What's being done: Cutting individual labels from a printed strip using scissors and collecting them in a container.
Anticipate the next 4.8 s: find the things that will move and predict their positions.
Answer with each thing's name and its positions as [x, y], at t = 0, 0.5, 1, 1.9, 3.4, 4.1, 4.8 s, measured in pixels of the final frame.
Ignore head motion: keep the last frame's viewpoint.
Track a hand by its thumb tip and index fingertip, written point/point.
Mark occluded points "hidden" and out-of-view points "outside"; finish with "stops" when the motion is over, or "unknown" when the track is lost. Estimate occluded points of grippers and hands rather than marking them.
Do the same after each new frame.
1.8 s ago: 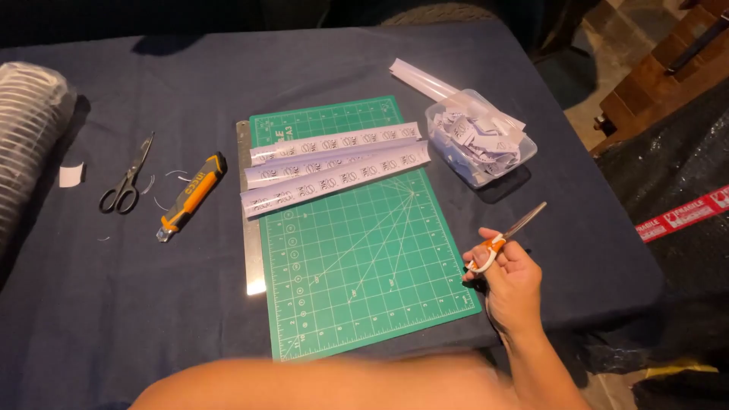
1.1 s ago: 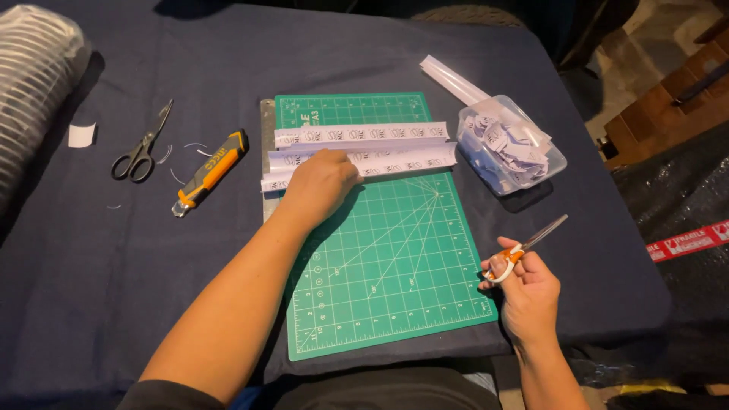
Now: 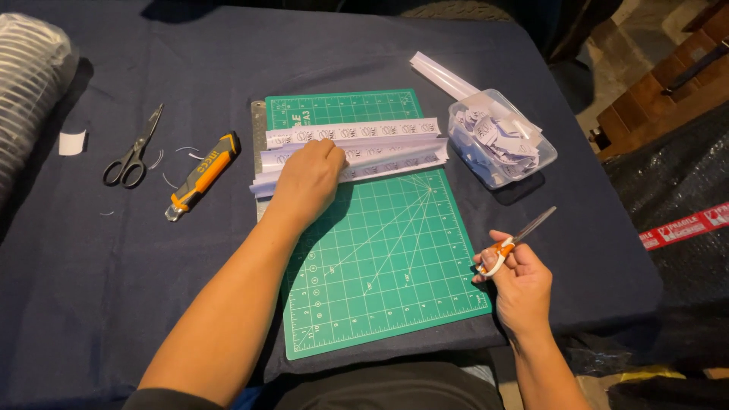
orange and white scissors: [508, 245] [505, 248] [504, 248] [506, 247] [510, 248] [543, 246] [530, 245]
printed label strip: [351, 170] [359, 228] [359, 225] [357, 223] [387, 243] [423, 216] [414, 222]
printed label strip: [351, 170] [359, 228] [359, 225] [357, 223] [386, 243] [297, 168] [296, 168]
left hand: [328, 166]/[331, 171] [353, 229]/[346, 227] [360, 232]/[350, 233] [358, 230]/[348, 215] [377, 246]/[390, 233] [296, 170]/[310, 137] [394, 213]/[399, 189]
right hand: [486, 252]/[490, 238] [483, 254]/[490, 236] [482, 253]/[489, 235] [484, 252]/[491, 234] [481, 247]/[503, 232] [511, 243]/[532, 229] [498, 252]/[510, 231]

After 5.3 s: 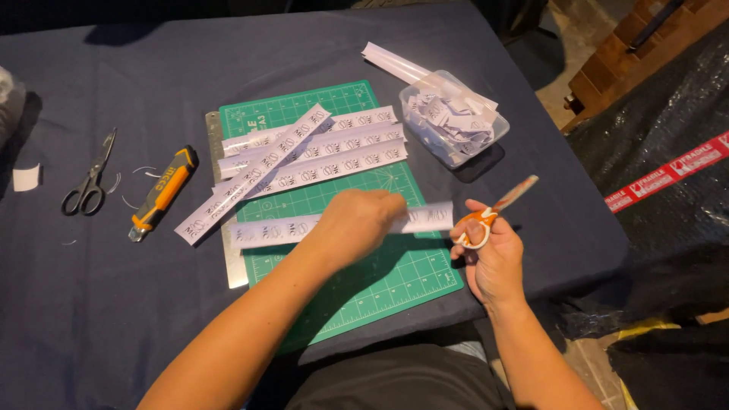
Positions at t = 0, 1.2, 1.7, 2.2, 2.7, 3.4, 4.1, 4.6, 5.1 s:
orange and white scissors: [489, 215] [409, 237] [397, 246] stops
printed label strip: [342, 225] [296, 219] [297, 222] [301, 224] [301, 225] [301, 225] [300, 225] [300, 224] [286, 227]
left hand: [392, 218]/[392, 219] [361, 190]/[349, 197] [369, 198]/[356, 203] stops
right hand: [467, 221]/[470, 205] [399, 256]/[398, 236] [387, 266]/[384, 244] [386, 259]/[382, 238] [386, 262]/[382, 239] [385, 261]/[384, 237] stops

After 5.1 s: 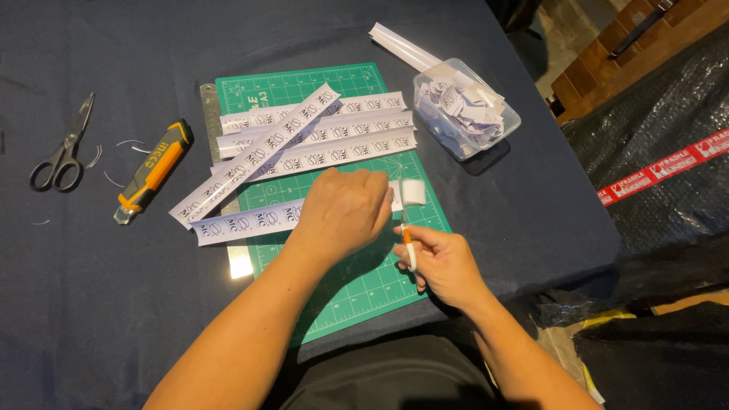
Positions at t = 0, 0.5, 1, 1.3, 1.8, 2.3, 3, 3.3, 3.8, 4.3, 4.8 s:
orange and white scissors: [407, 233] [440, 198] [448, 202] [419, 242] [411, 240] [411, 241] [410, 243] [410, 243] [411, 242] [446, 207] [422, 245]
printed label strip: [298, 214] [314, 216] [330, 209] [332, 205] [339, 208] [340, 208] [339, 209] [339, 209] [325, 211] [340, 215] [346, 205]
left hand: [390, 189]/[374, 196] [393, 198]/[394, 182] [372, 190]/[368, 192] [375, 189]/[370, 193] [382, 194]/[375, 198] [384, 195]/[377, 199] [382, 195]/[376, 199] [384, 196]/[376, 199] [384, 196]/[375, 200] [395, 206]/[386, 205] [379, 194]/[371, 195]
right hand: [396, 250]/[398, 229] [414, 207]/[425, 190] [430, 213]/[435, 199] [406, 255]/[405, 238] [399, 256]/[396, 237] [396, 257]/[394, 237] [396, 258]/[396, 241] [397, 257]/[397, 242] [398, 258]/[398, 242] [419, 217]/[430, 198] [410, 260]/[407, 244]

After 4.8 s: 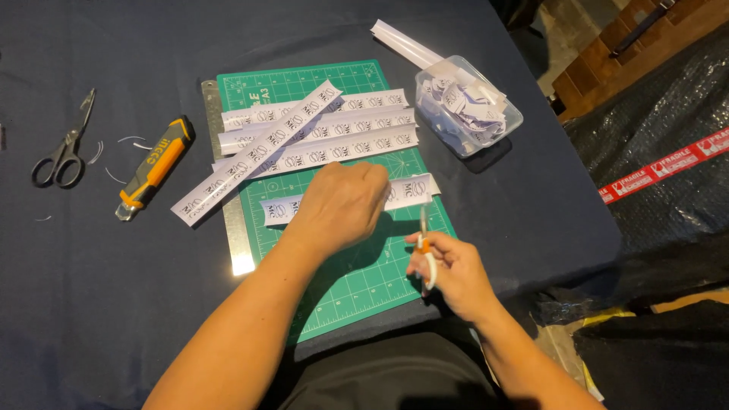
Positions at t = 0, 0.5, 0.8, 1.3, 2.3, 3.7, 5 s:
orange and white scissors: [424, 243] [412, 244] [411, 244] [410, 244] [418, 241] [411, 246] [409, 247]
printed label strip: [347, 202] [354, 208] [355, 209] [354, 209] [339, 211] [370, 207] [370, 207]
left hand: [381, 191]/[373, 193] [389, 199]/[382, 200] [390, 197]/[383, 199] [389, 194]/[381, 198] [392, 195]/[383, 199] [396, 198]/[389, 202] [393, 196]/[389, 202]
right hand: [412, 257]/[409, 242] [400, 260]/[398, 242] [400, 260]/[398, 243] [397, 260]/[397, 246] [402, 253]/[403, 240] [397, 262]/[395, 247] [394, 262]/[394, 248]

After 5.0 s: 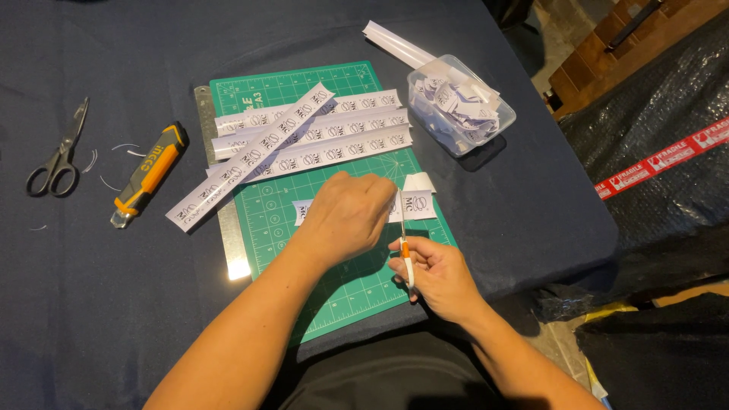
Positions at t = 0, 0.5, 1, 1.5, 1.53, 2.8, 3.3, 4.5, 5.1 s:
orange and white scissors: [404, 247] [405, 247] [448, 201] [413, 248] [411, 248] [408, 248] [407, 247] [433, 212] [416, 249]
printed label strip: [364, 208] [347, 209] [371, 205] [379, 206] [380, 207] [382, 209] [382, 207] [390, 212] [391, 201]
left hand: [387, 197]/[383, 203] [386, 196]/[385, 203] [390, 201]/[383, 203] [386, 198]/[380, 203] [387, 199]/[381, 204] [391, 200]/[387, 207] [389, 199]/[386, 206] [397, 208]/[392, 212] [386, 197]/[377, 203]
right hand: [390, 263]/[390, 248] [389, 263]/[390, 248] [421, 210]/[430, 193] [399, 261]/[397, 244] [398, 261]/[396, 244] [395, 262]/[392, 246] [392, 262]/[391, 247] [409, 222]/[418, 204] [404, 262]/[402, 244]

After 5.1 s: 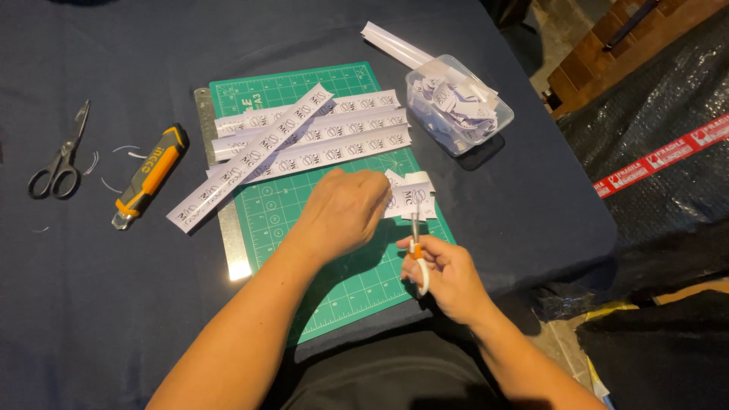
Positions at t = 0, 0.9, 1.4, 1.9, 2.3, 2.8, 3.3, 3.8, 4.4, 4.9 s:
orange and white scissors: [416, 248] [410, 248] [409, 248] [409, 249] [411, 249] [445, 202] [425, 236] [414, 240] stops
printed label strip: [391, 200] [394, 206] [395, 206] [395, 206] [390, 208] [403, 204] [403, 185] [413, 199] stops
left hand: [385, 196]/[377, 202] [388, 198]/[383, 207] [388, 198]/[383, 206] [387, 198]/[383, 209] [387, 198]/[382, 207] [393, 204]/[395, 194] [386, 186]/[389, 189] [396, 197]/[399, 199] stops
right hand: [405, 261]/[402, 243] [396, 261]/[394, 247] [394, 264]/[394, 249] [394, 264]/[395, 250] [395, 263]/[397, 251] [420, 210]/[430, 192] [414, 246]/[409, 230] [398, 252]/[396, 234] [398, 254]/[396, 239] [396, 255]/[398, 240]

